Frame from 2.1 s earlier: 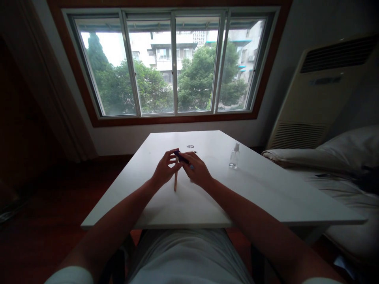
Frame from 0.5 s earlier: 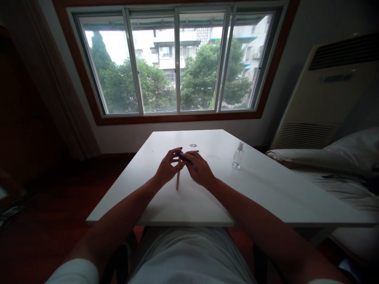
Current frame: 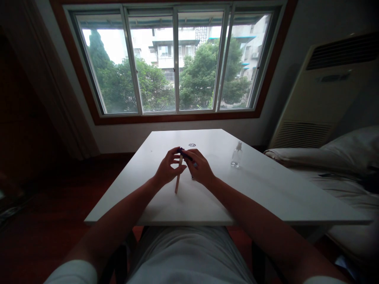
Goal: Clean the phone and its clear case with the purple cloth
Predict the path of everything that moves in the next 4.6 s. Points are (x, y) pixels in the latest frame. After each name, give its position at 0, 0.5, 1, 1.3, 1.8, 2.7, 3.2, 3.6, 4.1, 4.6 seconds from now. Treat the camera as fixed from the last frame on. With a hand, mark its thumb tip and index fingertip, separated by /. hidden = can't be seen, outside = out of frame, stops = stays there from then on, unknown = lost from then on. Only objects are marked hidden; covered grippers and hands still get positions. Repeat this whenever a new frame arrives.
purple cloth: (186, 155) (186, 154) (182, 159) (185, 154) (184, 154) (186, 154) (186, 152) (184, 156) (186, 154) (195, 148)
left hand: (185, 167)/(179, 149) (184, 165)/(179, 149) (184, 165)/(178, 148) (188, 172)/(186, 158) (188, 173)/(186, 160) (189, 174)/(186, 160) (189, 173)/(186, 160) (189, 172)/(186, 159) (189, 172)/(186, 158) (186, 167)/(186, 156)
right hand: (187, 159)/(182, 151) (187, 159)/(182, 150) (186, 165)/(179, 156) (189, 160)/(182, 151) (189, 159)/(182, 152) (189, 159)/(183, 151) (189, 158)/(184, 150) (188, 162)/(182, 154) (188, 159)/(184, 150) (194, 151)/(192, 144)

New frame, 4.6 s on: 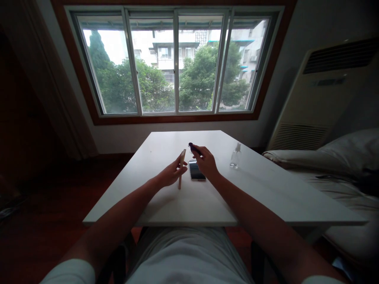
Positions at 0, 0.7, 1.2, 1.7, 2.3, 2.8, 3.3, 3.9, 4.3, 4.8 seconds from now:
clear yellowish phone case: (181, 169) (182, 170) (175, 164) (182, 172) (183, 172) (174, 163) (186, 173) (191, 176) (188, 172) (180, 164)
purple cloth: (195, 149) (185, 158) (178, 171) (184, 164) (181, 167) (182, 168) (189, 161) (181, 160) (178, 164) (179, 164)
left hand: (186, 168)/(187, 156) (178, 155)/(184, 161) (170, 152)/(175, 160) (178, 159)/(182, 164) (177, 156)/(181, 167) (169, 155)/(170, 163) (180, 161)/(179, 173) (192, 179)/(192, 176) (176, 153)/(181, 164) (173, 153)/(175, 158)
right hand: (194, 152)/(193, 145) (185, 162)/(182, 156) (178, 177)/(174, 172) (183, 167)/(180, 164) (181, 171)/(176, 166) (182, 172)/(179, 169) (186, 162)/(186, 162) (184, 163)/(178, 159) (181, 169)/(175, 166) (181, 171)/(176, 167)

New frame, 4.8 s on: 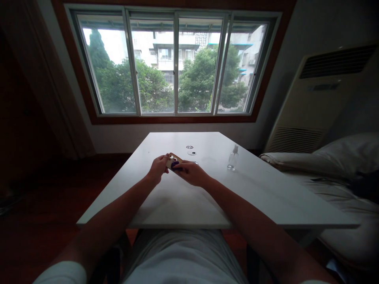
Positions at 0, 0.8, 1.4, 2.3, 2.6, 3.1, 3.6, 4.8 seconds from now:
clear yellowish phone case: (177, 166) (170, 172) (172, 173) (174, 171) stops
purple cloth: (176, 166) (198, 158) (200, 160) (196, 169) (195, 169) (194, 169) (192, 168) (192, 154)
smartphone with cream back: (196, 169) (196, 169) (196, 169) (196, 169) (196, 169) (196, 169) (195, 174) (188, 158)
left hand: (171, 154)/(172, 159) (164, 155)/(163, 159) (183, 181)/(183, 172) (182, 181)/(184, 179) (182, 181)/(185, 178) (190, 186)/(193, 177) (190, 187)/(193, 178) (183, 164)/(182, 174)
right hand: (177, 172)/(173, 168) (197, 153)/(198, 158) (198, 154)/(201, 159) (195, 162)/(200, 160) (194, 165)/(198, 165) (192, 167)/(197, 168) (195, 163)/(198, 166) (187, 158)/(186, 156)

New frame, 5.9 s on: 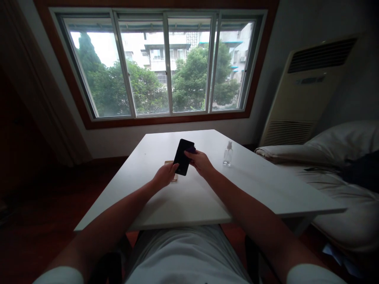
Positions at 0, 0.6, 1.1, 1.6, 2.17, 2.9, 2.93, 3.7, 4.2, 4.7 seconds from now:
purple cloth: (192, 151) (197, 147) (186, 157) (185, 160) (196, 148) (193, 151) (193, 151) (194, 149) (190, 148) (174, 167)
left hand: (178, 164)/(175, 172) (180, 164)/(176, 175) (172, 160)/(172, 171) (173, 160)/(172, 171) (177, 162)/(174, 173) (170, 156)/(173, 163) (171, 156)/(175, 163) (178, 164)/(173, 171) (180, 168)/(176, 173) (175, 174)/(175, 173)
right hand: (185, 153)/(186, 151) (191, 147)/(192, 146) (181, 158)/(180, 157) (180, 161)/(180, 158) (191, 149)/(191, 147) (187, 152)/(188, 150) (188, 151)/(189, 150) (189, 149)/(190, 145) (191, 153)/(186, 145) (172, 172)/(165, 163)

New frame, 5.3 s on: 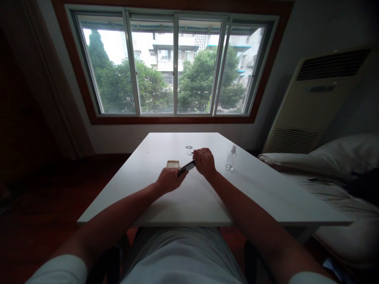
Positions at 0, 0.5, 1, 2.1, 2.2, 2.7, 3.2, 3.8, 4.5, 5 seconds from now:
purple cloth: (195, 157) (189, 161) hidden hidden hidden (203, 155) (185, 167) (180, 156) (181, 158) (186, 156)
smartphone with cream back: (188, 166) (185, 167) (187, 168) (189, 170) (189, 170) (191, 167) (186, 166) (183, 153) stops
left hand: (187, 172)/(181, 178) (186, 172)/(180, 178) (187, 173)/(181, 178) (186, 176)/(181, 180) (187, 175)/(180, 180) (187, 174)/(186, 173) (183, 171)/(181, 174) (176, 163)/(175, 162) (172, 162)/(175, 151) (176, 164)/(178, 152)
right hand: (193, 154)/(193, 161) (187, 159)/(187, 165) (188, 157)/(191, 165) (186, 162)/(190, 169) (192, 158)/(195, 165) (207, 149)/(199, 156) (190, 163)/(184, 157) (199, 150)/(199, 149) (179, 166)/(176, 159) (183, 158)/(182, 158)

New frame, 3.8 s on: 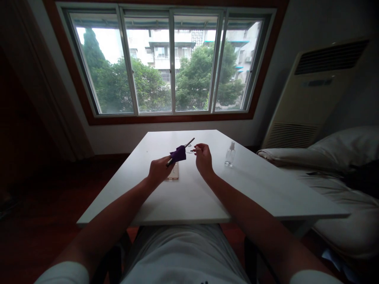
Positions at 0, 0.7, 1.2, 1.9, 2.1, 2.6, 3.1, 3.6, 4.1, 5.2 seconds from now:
purple cloth: (178, 155) (178, 157) (183, 154) (185, 153) (179, 157) (188, 154) (187, 156) (185, 167) (188, 156) (184, 162)
left hand: (173, 162)/(173, 161) (170, 161)/(172, 150) (174, 163)/(175, 151) (175, 154)/(175, 166) (172, 153)/(171, 165) (177, 156)/(175, 168) (175, 155)/(175, 166) (174, 155)/(171, 167) (177, 157)/(175, 168) unknown
right hand: (197, 148)/(197, 147) (176, 165)/(174, 157) (181, 157)/(180, 156) (184, 155)/(182, 154) (179, 159)/(175, 158) (191, 146)/(185, 154) (189, 149)/(184, 157) (184, 155)/(184, 170) (191, 146)/(183, 155) (185, 152)/(177, 160)

